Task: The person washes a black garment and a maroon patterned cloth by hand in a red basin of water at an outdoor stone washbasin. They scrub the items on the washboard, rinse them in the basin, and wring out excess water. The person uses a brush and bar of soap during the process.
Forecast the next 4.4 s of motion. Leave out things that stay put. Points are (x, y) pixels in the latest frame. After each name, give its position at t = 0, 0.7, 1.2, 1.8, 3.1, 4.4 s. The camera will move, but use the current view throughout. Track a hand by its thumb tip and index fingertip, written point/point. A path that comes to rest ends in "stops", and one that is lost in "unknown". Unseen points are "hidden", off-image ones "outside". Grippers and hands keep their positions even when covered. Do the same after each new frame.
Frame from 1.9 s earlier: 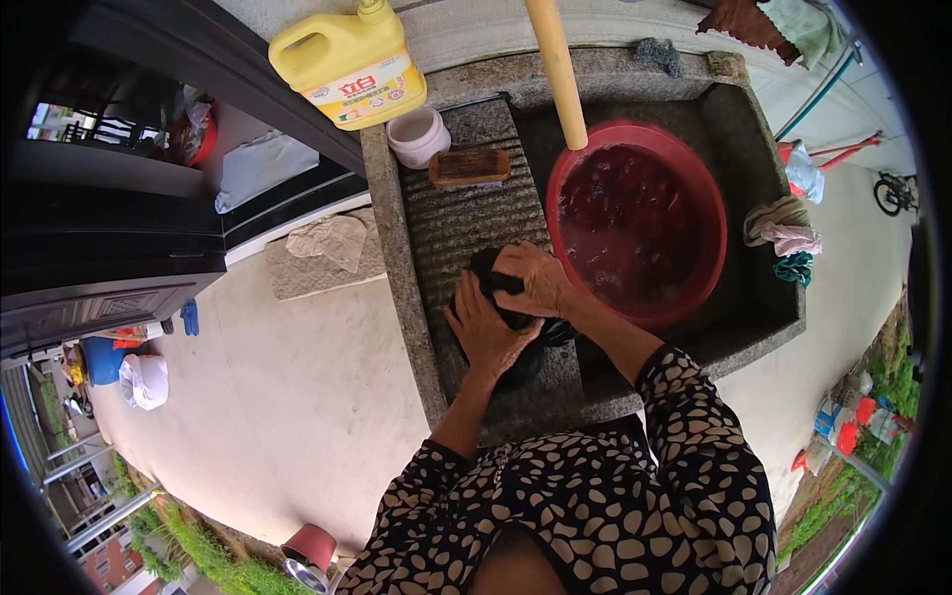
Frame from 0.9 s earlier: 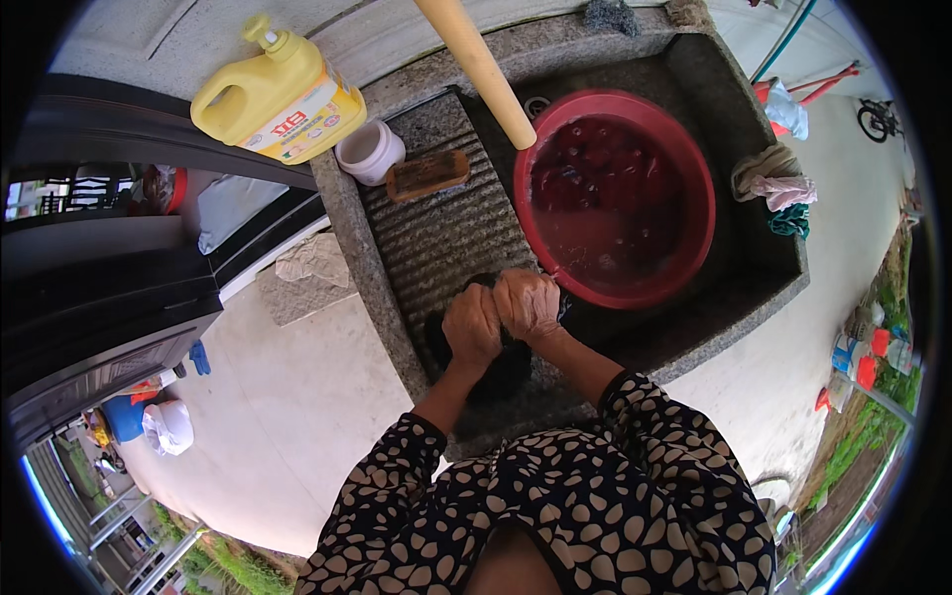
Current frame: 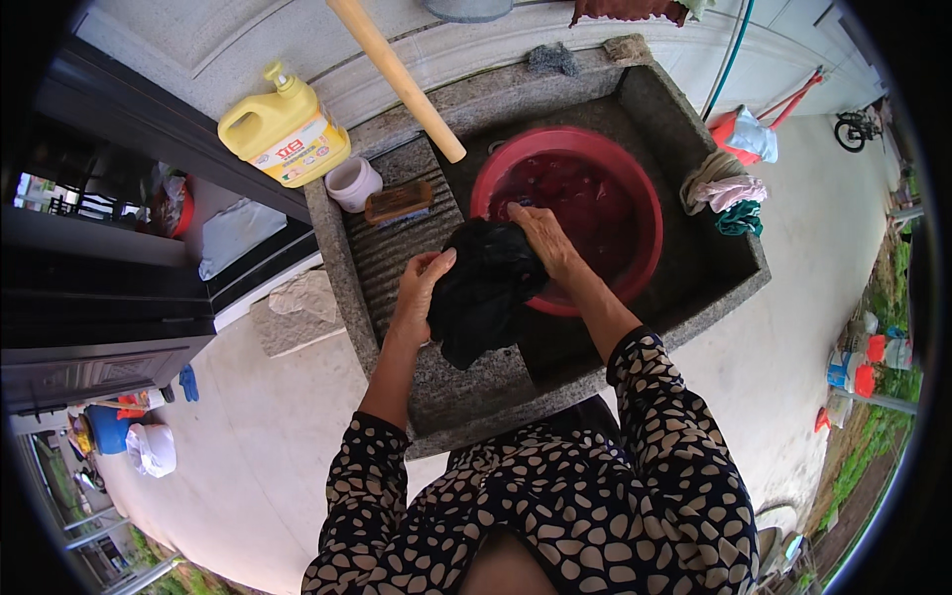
black garment: (483, 286) (566, 235) (549, 243) (576, 244) (638, 165) (575, 248)
left hand: (445, 250)/(441, 254) (560, 258)/(527, 233) (546, 271)/(524, 244) (571, 283)/(561, 270) (532, 201)/(528, 145) (557, 242)/(549, 244)
right hand: (512, 204)/(510, 230) (570, 261)/(567, 225) (560, 239)/(562, 227) (594, 224)/(602, 206) (714, 104)/(709, 89) (566, 219)/(563, 211)

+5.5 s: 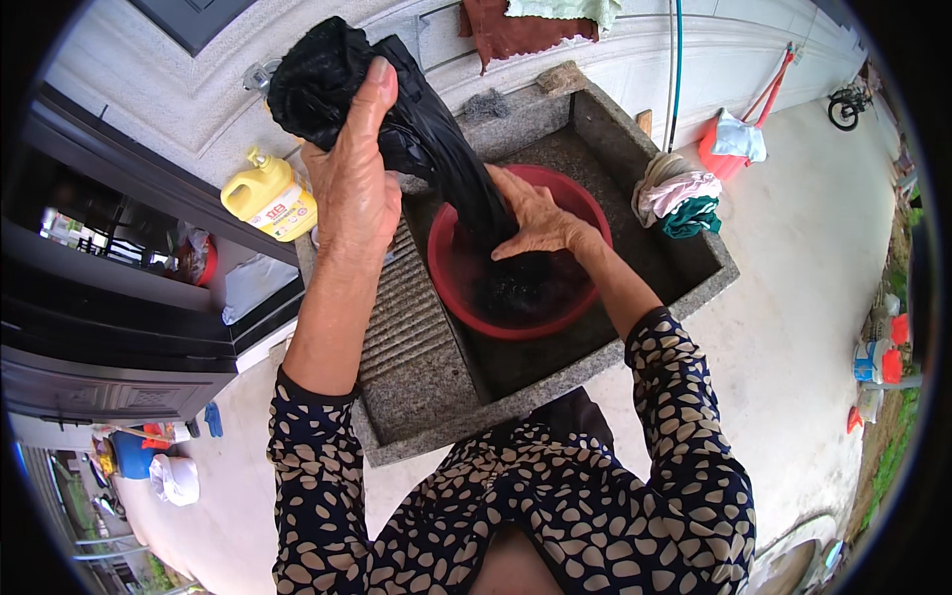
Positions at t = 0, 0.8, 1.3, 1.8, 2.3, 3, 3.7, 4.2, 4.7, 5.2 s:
black garment: (434, 152) (456, 237) (490, 278) (472, 229) (503, 267) (514, 253) (522, 253) (484, 293) (515, 230) (545, 233)
left hand: (375, 68)/(375, 76) (362, 228)/(350, 224) (463, 284)/(451, 281) (411, 272)/(403, 276) (488, 295)/(466, 273) (493, 310)/(482, 297) (463, 304)/(463, 310) (491, 226)/(520, 222) (486, 235)/(520, 220) (536, 251)/(511, 235)
right hand: (496, 257)/(487, 165) (519, 151)/(480, 103) (524, 289)/(517, 272) (528, 168)/(502, 156) (527, 249)/(518, 223) (532, 211)/(507, 196) (524, 219)/(505, 201) (514, 275)/(478, 244) (556, 171)/(553, 174) (548, 188)/(532, 175)

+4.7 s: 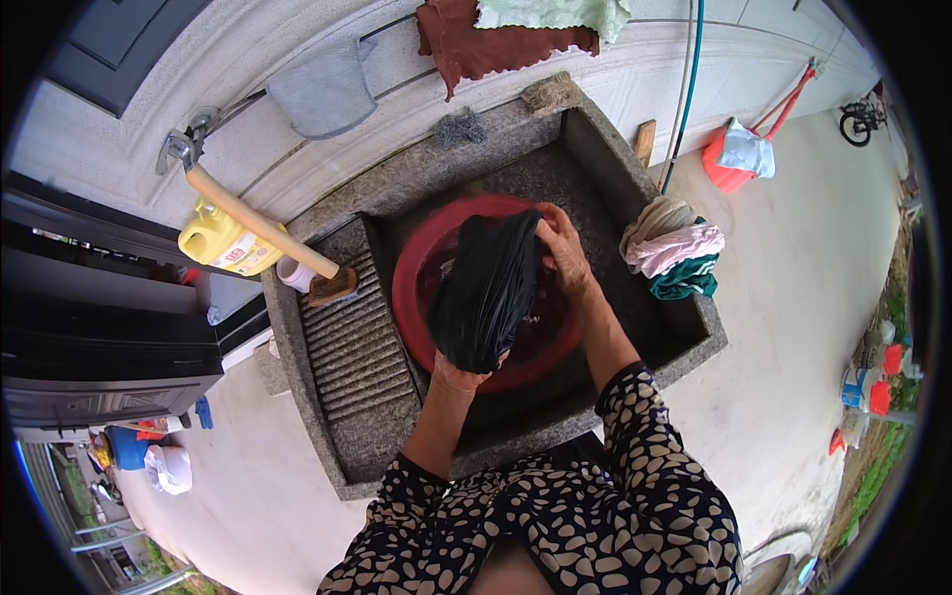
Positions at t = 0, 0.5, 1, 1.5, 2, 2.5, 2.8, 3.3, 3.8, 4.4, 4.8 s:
black garment: (485, 290) (518, 296) (478, 282) (502, 296) (509, 300) (516, 278) (525, 290) (497, 272) (485, 287) (505, 273) (495, 302)
left hand: (450, 300)/(488, 289) (502, 326)/(483, 289) (462, 303)/(496, 295) (489, 316)/(522, 309) (525, 339)/(512, 313) (534, 316)/(488, 269) (534, 329)/(504, 294) (482, 296)/(491, 287) (446, 297)/(458, 274) (534, 348)/(538, 324) (532, 356)/(536, 347)
right hand: (540, 220)/(538, 214) (528, 239)/(512, 220) (514, 211)/(502, 179) (524, 238)/(509, 215) (494, 274)/(484, 262) (509, 235)/(506, 237) (495, 260)/(500, 255) (495, 243)/(496, 231) (505, 266)/(500, 247) (485, 255)/(474, 252) (473, 273)/(472, 272)

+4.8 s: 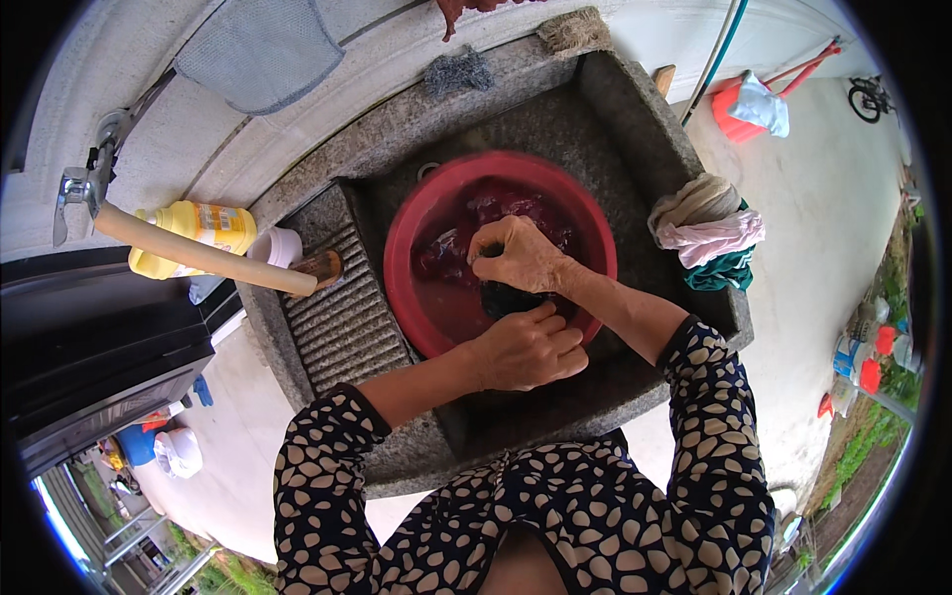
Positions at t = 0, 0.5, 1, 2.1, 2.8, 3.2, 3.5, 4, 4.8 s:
black garment: (510, 299) (487, 287) (529, 369) (492, 351) (455, 431) (630, 480) (735, 425) (743, 298) (743, 286)
left hand: (554, 361)/(560, 354) (441, 287)/(429, 252) (566, 438)/(564, 436) (544, 337)/(543, 335) (376, 356)/(364, 333) (646, 477)/(658, 477) (771, 420)/(782, 344) (721, 339)/(734, 270) (727, 304)/(757, 273)
right hand: (481, 265)/(479, 260) (547, 233)/(517, 242) (516, 294)/(505, 304) (464, 326)/(470, 318) (550, 461)/(522, 375) (603, 478)/(641, 357) (717, 411)/(744, 328) (745, 302)/(752, 278) (749, 286)/(751, 274)

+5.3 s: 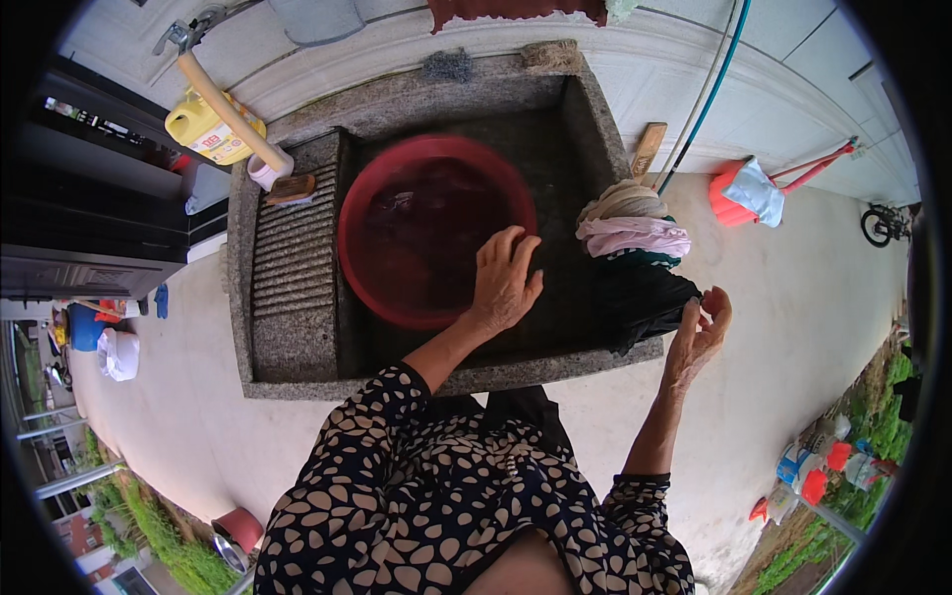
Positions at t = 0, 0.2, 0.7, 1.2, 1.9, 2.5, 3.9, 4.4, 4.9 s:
maroon patterned cloth: (431, 213) (431, 213) (431, 213) (447, 232) (450, 232) (417, 239) (440, 258) (435, 197) (409, 165)
left hand: (536, 281)/(538, 242) (455, 295)/(458, 267) (402, 274)/(399, 279) (425, 305)/(427, 286) (397, 208)/(425, 214) (393, 223)/(409, 217) (414, 257)/(406, 250) (375, 199)/(375, 204) (362, 186)/(337, 157)
right hand: (686, 298)/(703, 288) (529, 259)/(531, 245) (449, 281)/(457, 262) (487, 248)/(499, 230) (461, 234)/(473, 220) (376, 234)/(387, 233) (471, 237)/(478, 228) (473, 136)/(478, 133) (501, 122)/(502, 118)

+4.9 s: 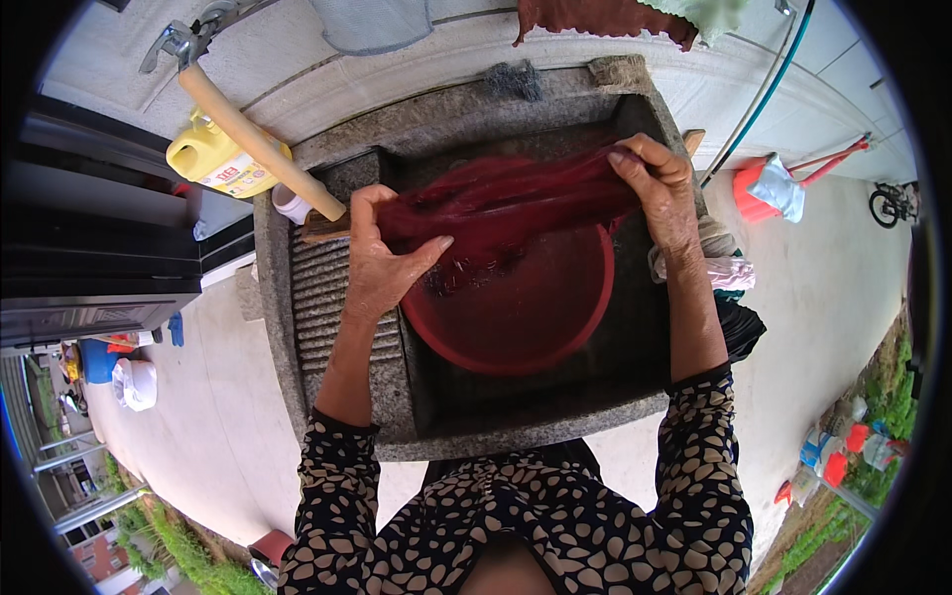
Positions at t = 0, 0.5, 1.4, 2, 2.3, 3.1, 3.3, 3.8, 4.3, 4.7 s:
maroon patterned cloth: (498, 211) (503, 281) (501, 261) (505, 284) (497, 264) (383, 338) (360, 375) (357, 348) (377, 330) (359, 337)
left hand: (440, 236)/(405, 201) (474, 300)/(457, 278) (446, 249)/(452, 255) (445, 302)/(438, 287) (405, 283)/(398, 274) (329, 352)/(330, 329) (285, 405)/(295, 373) (336, 399)/(300, 377) (341, 369)/(334, 360) (332, 368)/(324, 351)
right hand: (607, 166)/(605, 161) (538, 276)/(537, 247) (541, 220)/(539, 217) (590, 218)/(583, 213) (582, 189)/(575, 186) (478, 296)/(473, 280) (480, 269)/(470, 267) (360, 237)/(366, 220) (422, 298)/(433, 289) (357, 275)/(361, 252)

